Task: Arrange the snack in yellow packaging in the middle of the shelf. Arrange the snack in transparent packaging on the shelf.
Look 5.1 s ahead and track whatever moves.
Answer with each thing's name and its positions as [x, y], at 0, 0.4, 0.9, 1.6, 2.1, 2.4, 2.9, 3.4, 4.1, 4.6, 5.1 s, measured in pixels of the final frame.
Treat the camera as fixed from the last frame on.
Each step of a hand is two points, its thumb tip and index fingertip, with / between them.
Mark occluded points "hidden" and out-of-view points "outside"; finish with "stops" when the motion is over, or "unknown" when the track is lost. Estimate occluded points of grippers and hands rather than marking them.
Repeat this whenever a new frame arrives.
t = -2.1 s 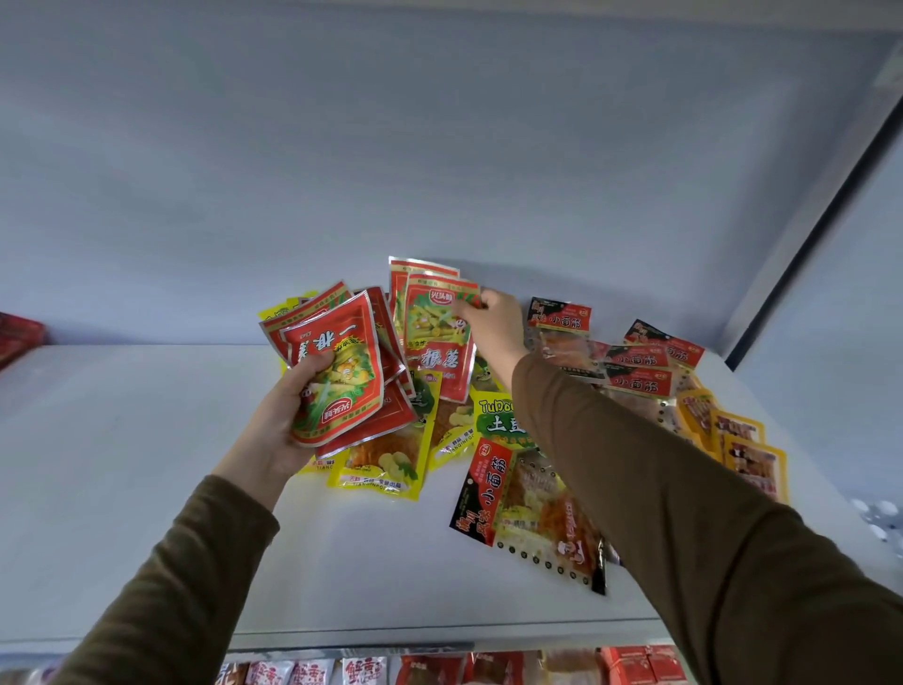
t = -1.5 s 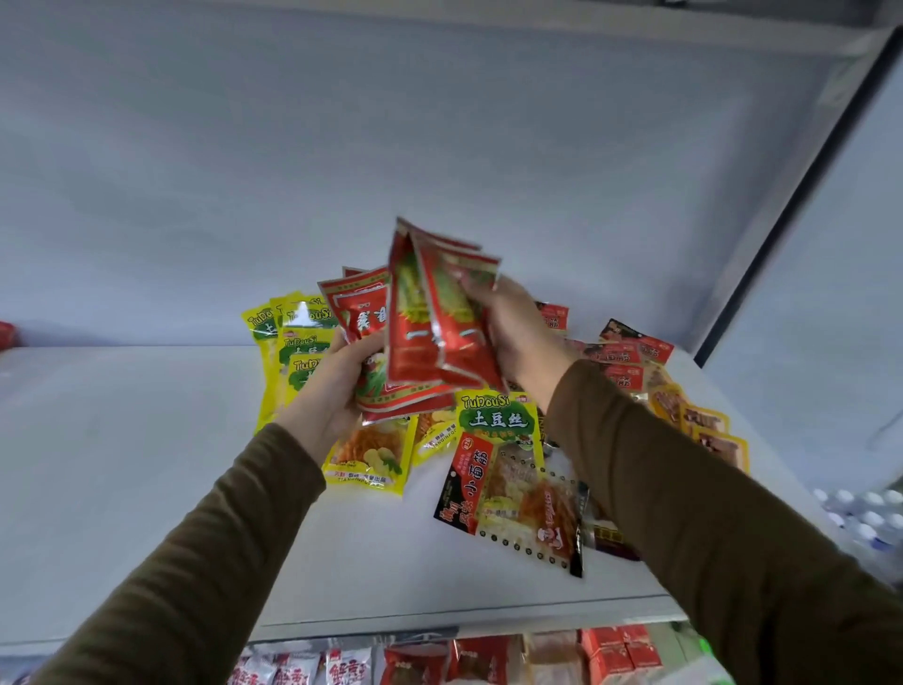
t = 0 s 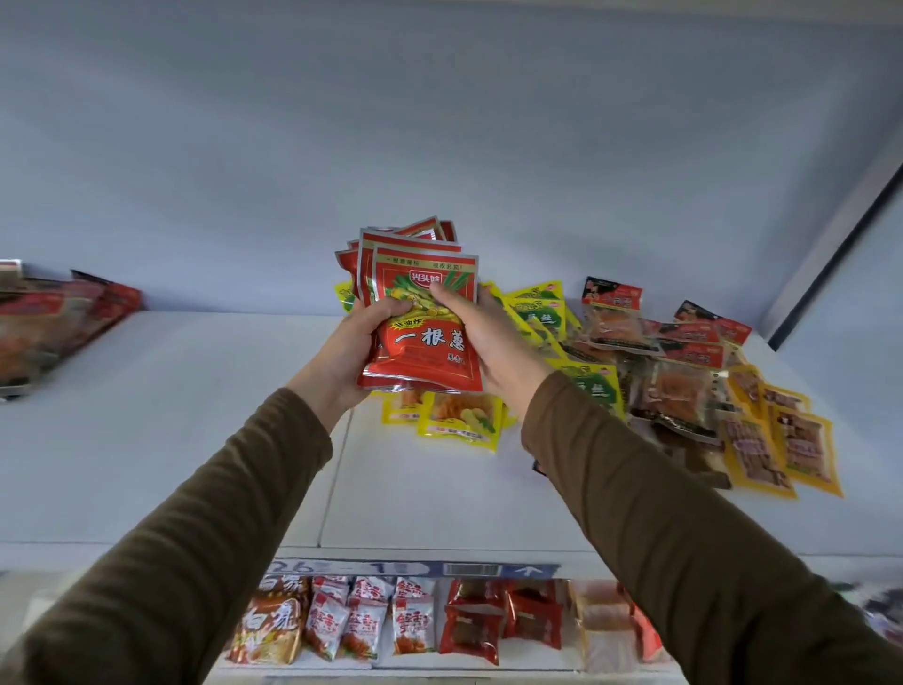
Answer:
stack of red and green snack packets: [418, 314] [274, 319] [198, 320] [85, 337] [94, 352] [84, 360] [65, 375] [54, 340] hidden hidden hidden
left hand: [414, 309]/[411, 300] [279, 311]/[282, 311] [201, 317]/[203, 309] [97, 331]/[96, 319] [109, 336]/[51, 277] [110, 341]/[58, 268] [105, 336]/[68, 267] [213, 358]/[226, 299] [487, 415]/[492, 349] [597, 388]/[596, 326] [641, 355]/[632, 314]
right hand: [426, 288]/[436, 285] [294, 295]/[317, 290] [214, 299]/[238, 295] [109, 318]/[139, 318] [110, 321]/[154, 317] [83, 321]/[136, 316] [90, 323]/[123, 315] [231, 357]/[265, 325] [493, 408]/[519, 370] [613, 381]/[636, 352] [677, 363]/[713, 329]

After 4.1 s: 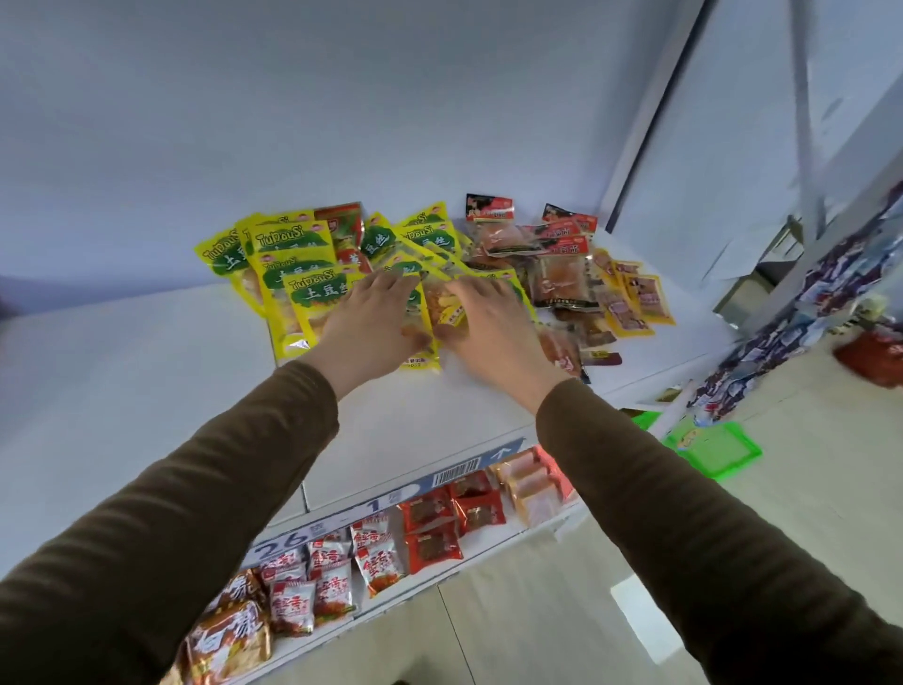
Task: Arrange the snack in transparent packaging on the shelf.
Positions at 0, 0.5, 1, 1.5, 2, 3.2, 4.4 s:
stack of transparent snack packets with red and black tops: [562, 266] [562, 266] [562, 266] [558, 258] [579, 225] [572, 193] [448, 210]
left hand: [430, 335]/[414, 272] [511, 288]/[496, 233] [532, 254]/[515, 220] [554, 266]/[530, 226] [561, 246]/[519, 238] [573, 195]/[551, 197] [466, 221]/[449, 214]
right hand: [436, 326]/[447, 286] [523, 278]/[533, 250] [558, 255]/[576, 221] [560, 251]/[601, 201] [592, 216]/[588, 213] [578, 200]/[565, 199] [473, 243]/[499, 219]

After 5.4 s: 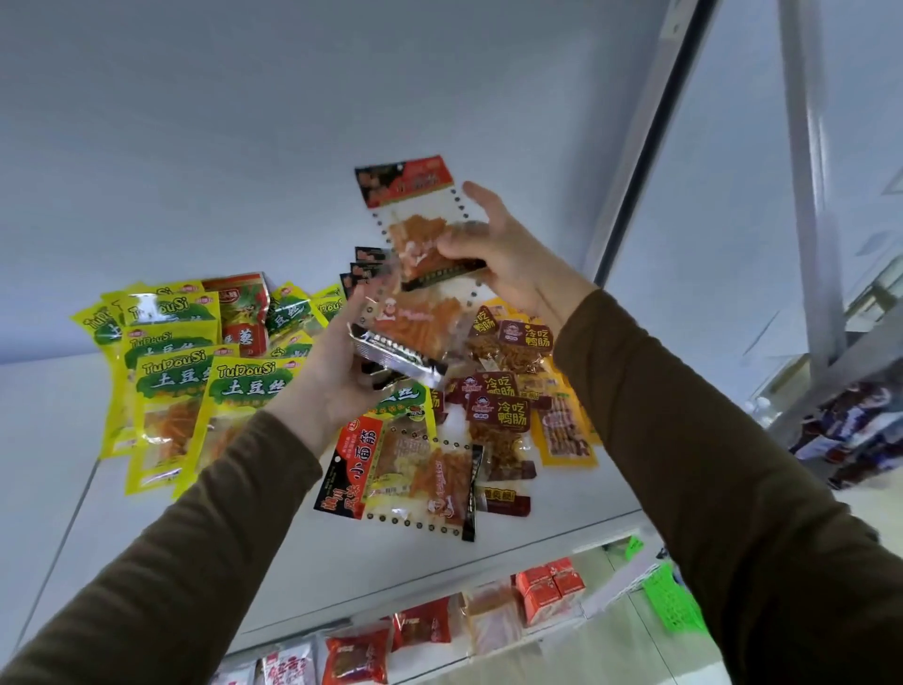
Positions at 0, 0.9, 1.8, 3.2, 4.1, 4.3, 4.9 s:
stack of transparent snack packets with red and black tops: [395, 322] [402, 308] [302, 328] [384, 348] [133, 370] [56, 373] outside
left hand: [385, 308]/[403, 325] [376, 296]/[404, 318] [325, 358]/[320, 339] [394, 367]/[395, 361] [24, 413]/[65, 406] outside outside
right hand: [440, 259]/[461, 194] [411, 314]/[438, 252] [407, 466]/[424, 399] [380, 337]/[420, 294] [35, 376]/[143, 351] outside/[81, 346] outside

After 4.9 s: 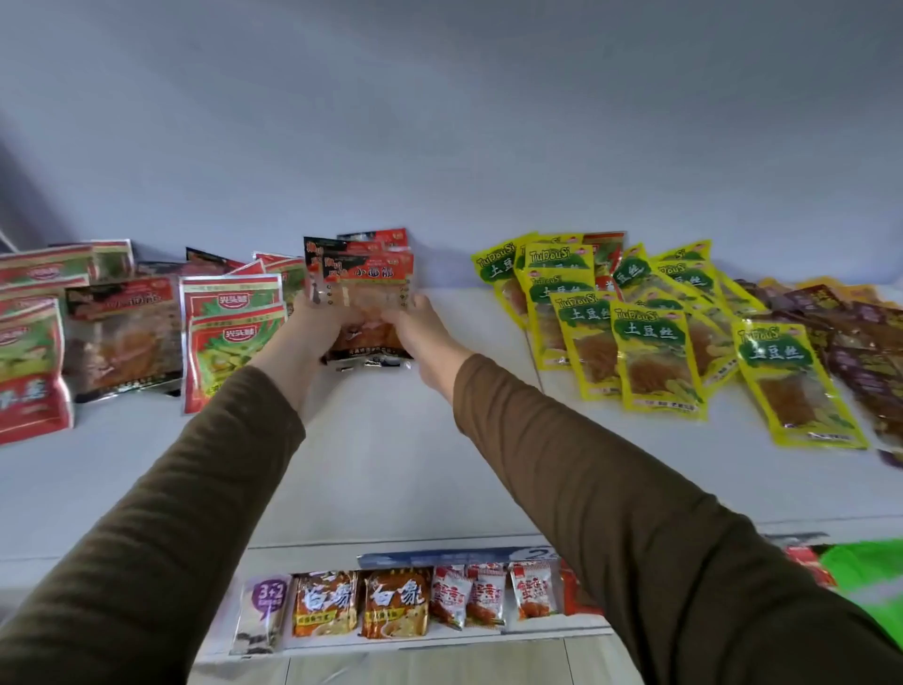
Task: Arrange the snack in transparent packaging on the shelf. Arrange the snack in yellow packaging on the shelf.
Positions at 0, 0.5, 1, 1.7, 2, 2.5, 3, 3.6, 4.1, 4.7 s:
stack of transparent snack packets with red and black tops: [364, 299] [359, 318] [355, 322] [348, 353] [337, 341] stops
left hand: [373, 315]/[332, 299] [380, 311]/[300, 272] [353, 324]/[313, 267] [364, 304]/[338, 271] [424, 309]/[401, 271] [605, 336]/[582, 292] [694, 353]/[662, 300] [643, 353]/[614, 279] [596, 336]/[562, 302] [665, 347]/[610, 308]
right hand: [375, 305]/[389, 300] [375, 307]/[374, 302] [374, 312]/[369, 297] [382, 317]/[392, 307] [444, 327]/[459, 300] [640, 355]/[662, 319] [769, 369]/[813, 320] [774, 331]/[845, 261] [650, 343]/[693, 298] [636, 340]/[680, 304]

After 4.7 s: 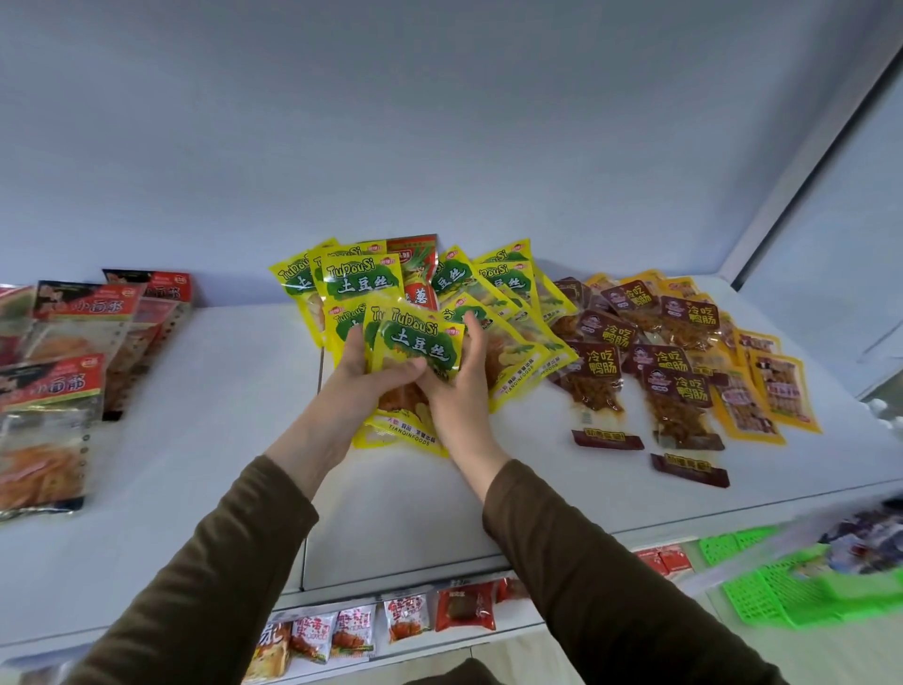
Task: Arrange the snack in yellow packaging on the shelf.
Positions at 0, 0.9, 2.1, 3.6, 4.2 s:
stack of yellow snack packets: [409, 370] [386, 347] [383, 348] [390, 314] [231, 298]
left hand: [425, 365]/[388, 322] [401, 353]/[361, 329] [401, 342]/[371, 324] [408, 334]/[395, 307] [224, 303]/[213, 284]
right hand: [405, 357]/[463, 313] [479, 351]/[511, 288] [477, 297]/[536, 274] [416, 308]/[454, 280] [221, 308]/[276, 287]

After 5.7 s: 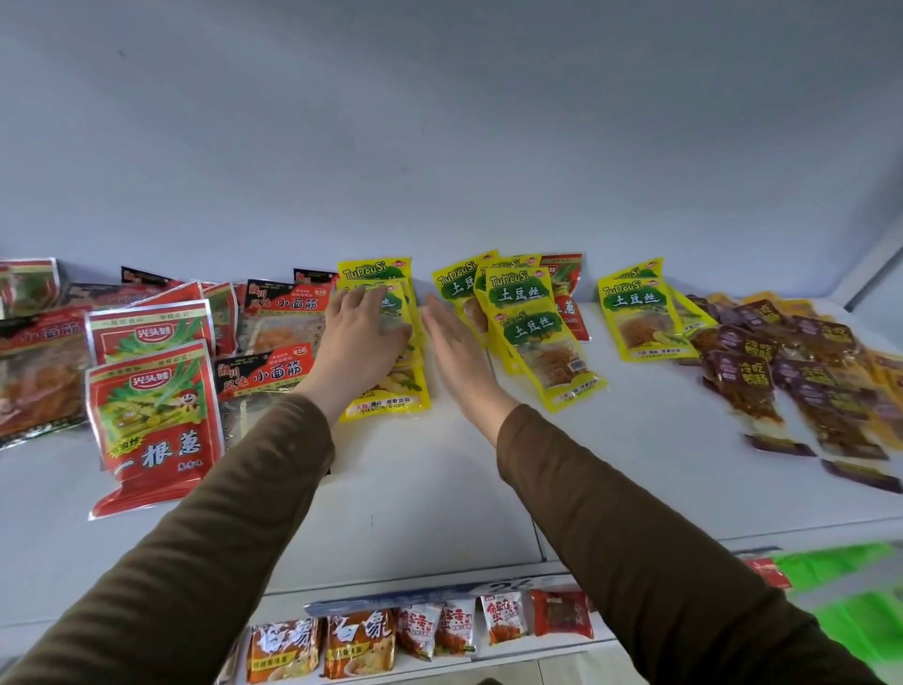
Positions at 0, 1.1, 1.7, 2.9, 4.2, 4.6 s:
stack of yellow snack packets: [525, 322] [547, 321] [540, 315] [598, 323] [619, 309] [606, 307]
small bunch of yellow snack packets: [642, 314] [642, 314] [642, 314] [642, 314] [662, 311] [706, 261]
single red and green snack packet: [564, 292] [564, 292] [574, 283] [671, 312] stops
left hand: [402, 322]/[381, 284] [536, 331]/[476, 280] [529, 325]/[462, 297] [567, 312]/[545, 298] [606, 324]/[585, 307] [590, 323]/[575, 304]
right hand: [423, 308]/[422, 293] [574, 315]/[589, 296] [549, 323]/[565, 300] [646, 286]/[664, 259] [649, 312]/[681, 287] [706, 267]/[712, 268]

